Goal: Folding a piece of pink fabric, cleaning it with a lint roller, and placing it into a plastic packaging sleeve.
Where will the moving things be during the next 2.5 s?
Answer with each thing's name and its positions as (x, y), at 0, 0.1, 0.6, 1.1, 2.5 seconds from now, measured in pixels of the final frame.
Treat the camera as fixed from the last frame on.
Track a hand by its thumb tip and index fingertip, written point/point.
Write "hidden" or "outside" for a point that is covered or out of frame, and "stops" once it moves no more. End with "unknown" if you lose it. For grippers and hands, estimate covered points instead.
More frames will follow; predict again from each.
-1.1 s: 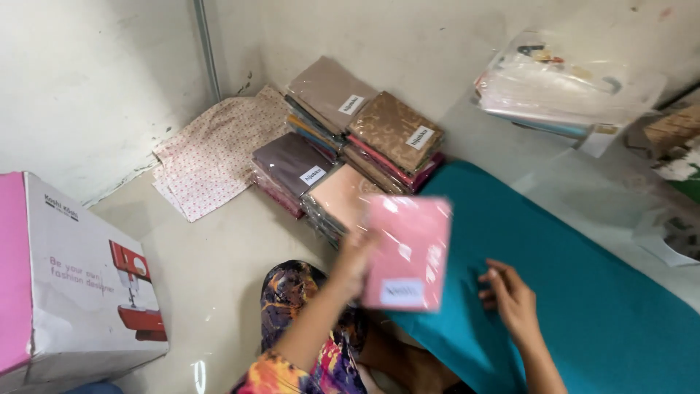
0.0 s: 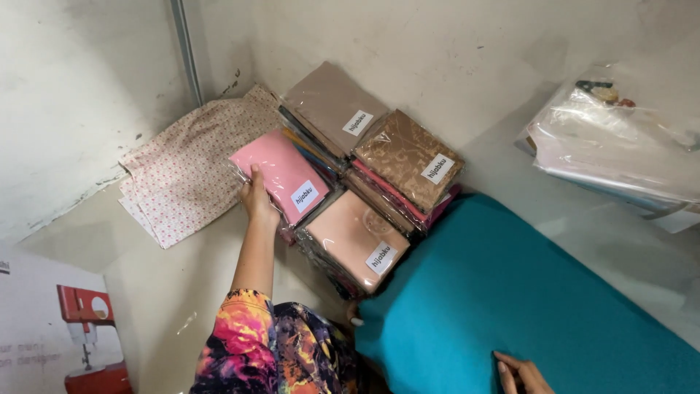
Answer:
pink fabric in plastic sleeve: (280, 176) (282, 171) (312, 174) (348, 215) (355, 228)
left hand: (253, 165)/(259, 171) (250, 164)/(258, 168) (272, 168)/(284, 167) (306, 214)/(319, 207) (387, 278)/(383, 232)

